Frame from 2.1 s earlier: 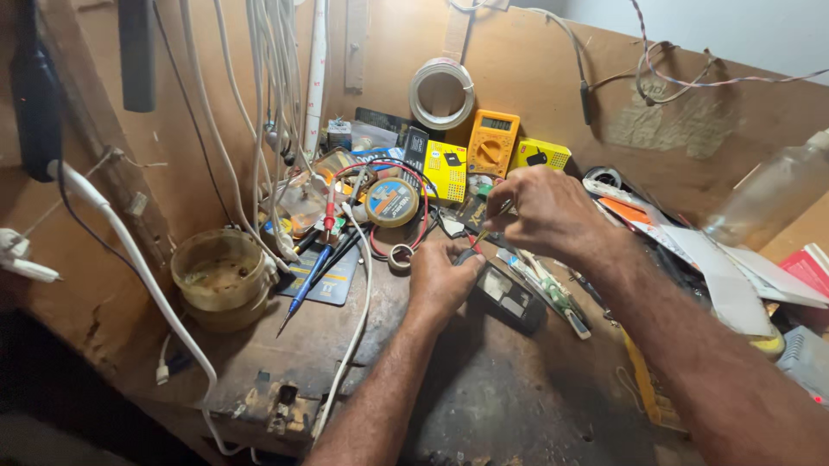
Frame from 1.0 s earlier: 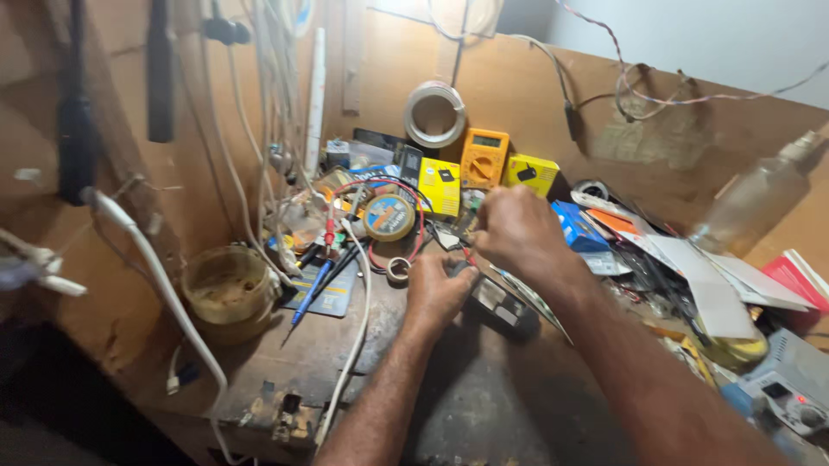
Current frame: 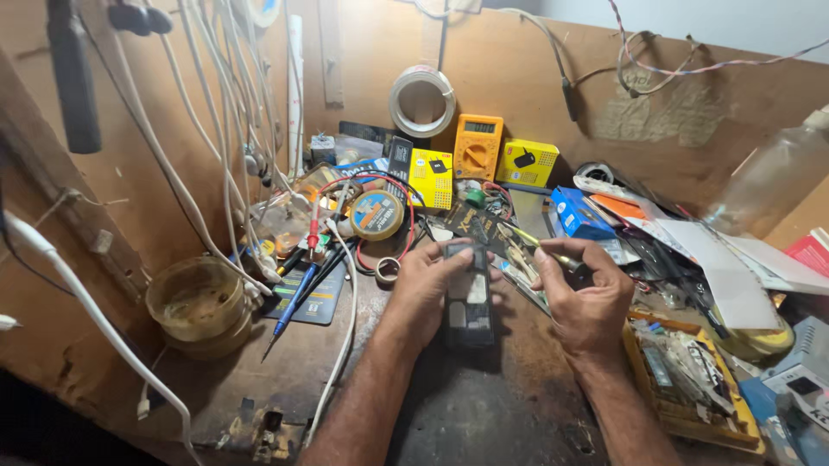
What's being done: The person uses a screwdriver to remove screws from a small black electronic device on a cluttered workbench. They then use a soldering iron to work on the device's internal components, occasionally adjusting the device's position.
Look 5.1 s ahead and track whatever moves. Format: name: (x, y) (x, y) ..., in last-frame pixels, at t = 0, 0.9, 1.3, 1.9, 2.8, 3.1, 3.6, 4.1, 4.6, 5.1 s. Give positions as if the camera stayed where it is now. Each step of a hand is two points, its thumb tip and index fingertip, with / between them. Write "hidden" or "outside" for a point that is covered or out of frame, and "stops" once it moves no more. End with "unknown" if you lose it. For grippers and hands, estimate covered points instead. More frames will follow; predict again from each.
thin yellow screwdriver with black cap: (544, 249) (507, 235) (494, 238) (480, 225) (484, 222) (598, 223) (612, 274) (606, 277) (618, 276) (613, 290)
left hand: (467, 253)/(478, 252) (480, 268)/(488, 262) (483, 267)/(486, 266) (478, 269)/(482, 264) (479, 270)/(484, 263) (467, 257)/(466, 258) (486, 279)/(474, 251) (487, 281)/(487, 269) (485, 275)/(479, 255) (486, 277)/(484, 264)
right hand: (542, 255)/(545, 246) (510, 232)/(520, 212) (497, 230)/(504, 207) (467, 226)/(481, 203) (471, 215)/(491, 188) (590, 210)/(629, 184) (609, 264)/(636, 231) (601, 265)/(627, 235) (608, 263)/(634, 235) (605, 277)/(624, 252)

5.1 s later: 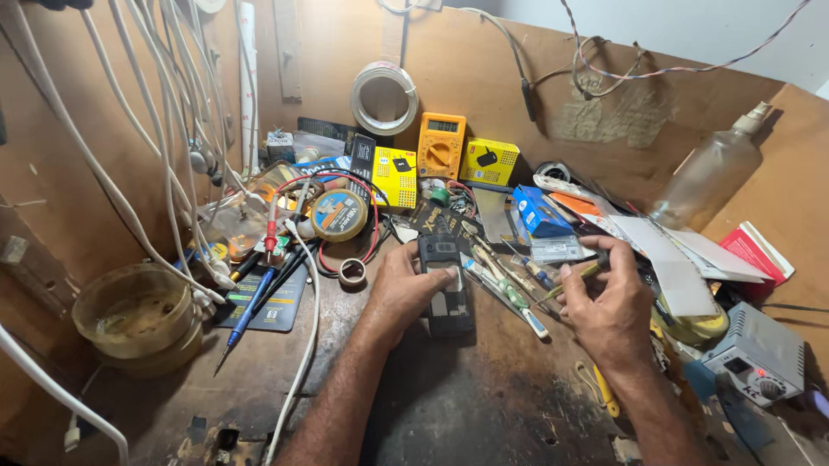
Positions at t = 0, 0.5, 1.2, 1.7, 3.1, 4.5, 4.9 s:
small black phone: (446, 286) (445, 287) (444, 280) (438, 279) (438, 282) (462, 252) (455, 250)
thin yellow screwdriver with black cap: (573, 281) (556, 268) (566, 262) (516, 272) (503, 270) (549, 272) (553, 273)
left hand: (452, 273)/(449, 259) (450, 274)/(448, 261) (445, 276)/(445, 254) (437, 275)/(431, 251) (448, 280)/(436, 256) (448, 267)/(469, 237) (441, 266)/(464, 230)
right hand: (565, 269)/(582, 244) (549, 260)/(566, 236) (565, 251)/(586, 235) (518, 263)/(534, 244) (502, 264)/(522, 240) (539, 262)/(568, 243) (543, 264)/(572, 244)

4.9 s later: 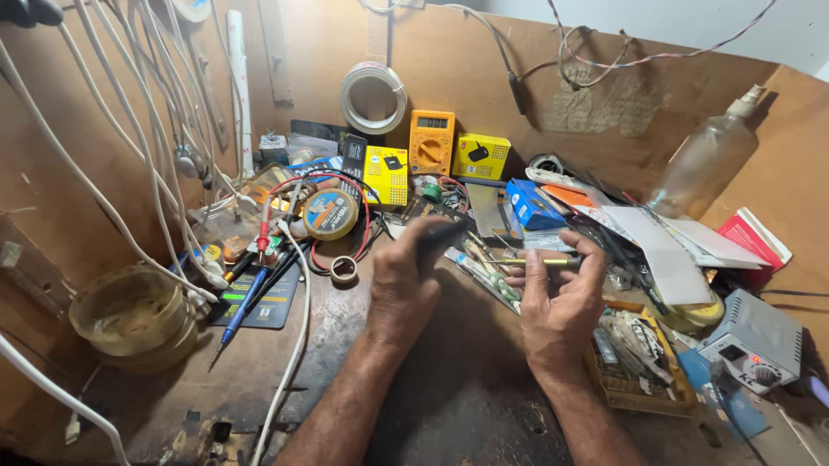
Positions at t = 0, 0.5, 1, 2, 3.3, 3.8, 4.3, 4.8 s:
small black phone: (440, 242) (368, 233) (361, 243) (431, 267) stops
thin yellow screwdriver with black cap: (540, 261) (525, 250) (421, 243) (598, 260) (578, 248) (569, 253) (569, 258) (575, 249)
left hand: (427, 258)/(448, 221) (366, 226)/(338, 207) (356, 232)/(316, 213) (431, 256)/(420, 238) (430, 257)/(418, 238) (431, 253)/(418, 235) (434, 256)/(415, 237) (432, 256)/(412, 237)
right hand: (530, 253)/(558, 232) (503, 244)/(510, 227) (407, 257)/(423, 250) (572, 285)/(592, 262) (562, 261)/(566, 256) (559, 263)/(561, 256) (552, 275)/(553, 264) (561, 260)/(557, 249)

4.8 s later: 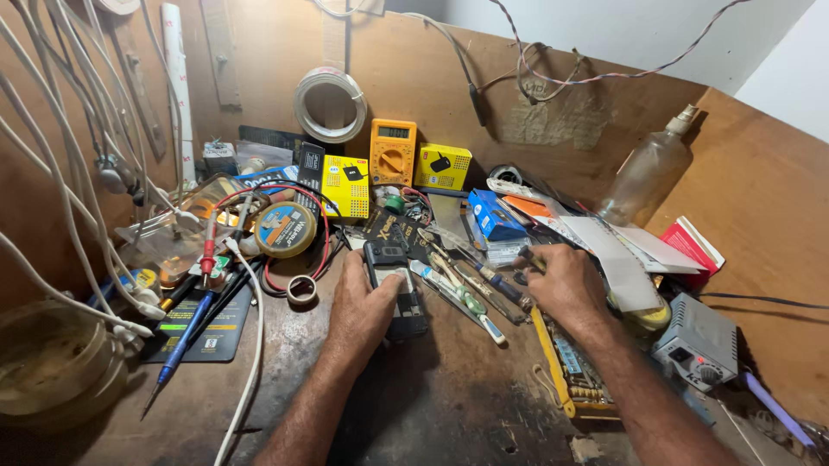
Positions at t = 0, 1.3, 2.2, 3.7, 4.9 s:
thin yellow screwdriver with black cap: (535, 261) (532, 249) (518, 254) (549, 273) (578, 262)
right hand: (522, 272)/(518, 262) (504, 249)/(504, 257) (488, 259)/(491, 270) (535, 279)/(539, 276) (553, 270)/(557, 268)

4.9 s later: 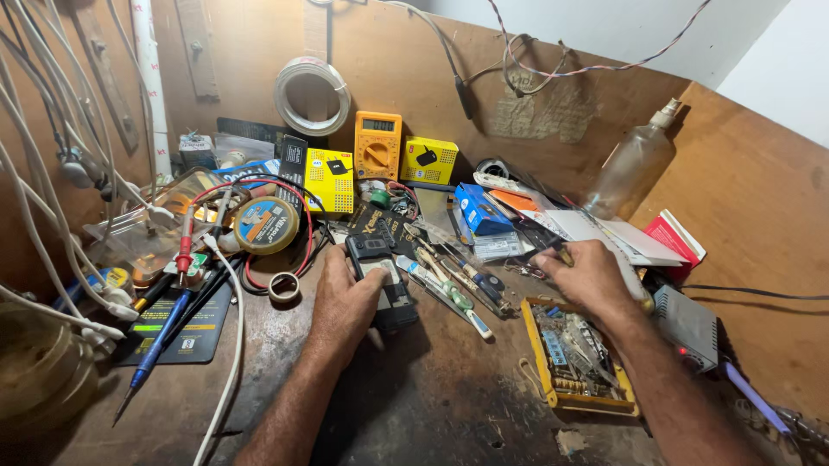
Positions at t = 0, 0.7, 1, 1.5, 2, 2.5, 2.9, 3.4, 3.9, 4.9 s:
thin yellow screwdriver with black cap: (565, 255) (578, 253) (577, 261) (555, 274) (571, 264) (691, 260) (714, 306) (718, 300) (723, 294) (681, 353)
right hand: (539, 264)/(544, 262) (557, 268)/(553, 260) (562, 278)/(550, 271) (564, 292)/(549, 267) (566, 280)/(551, 267) (654, 275)/(676, 272) (681, 322)/(696, 317) (669, 351)/(692, 330) (685, 323)/(708, 303) (701, 372)/(712, 374)

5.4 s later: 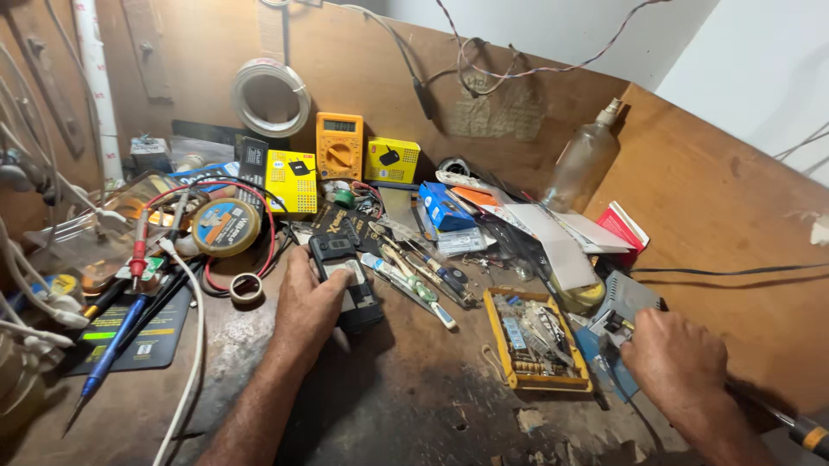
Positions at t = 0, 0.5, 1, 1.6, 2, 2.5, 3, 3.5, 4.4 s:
thin yellow screwdriver with black cap: (662, 308) (566, 272) (538, 266) (532, 259) (529, 259) (524, 265) (522, 262) (515, 268) (520, 262)
right hand: (632, 349)/(650, 344) (567, 285)/(550, 271) (548, 279)/(539, 274) (526, 273)/(525, 264) (522, 270)/(520, 267) (515, 277)/(519, 269) (507, 275)/(514, 269) (508, 278)/(516, 278) (501, 277)/(511, 274)

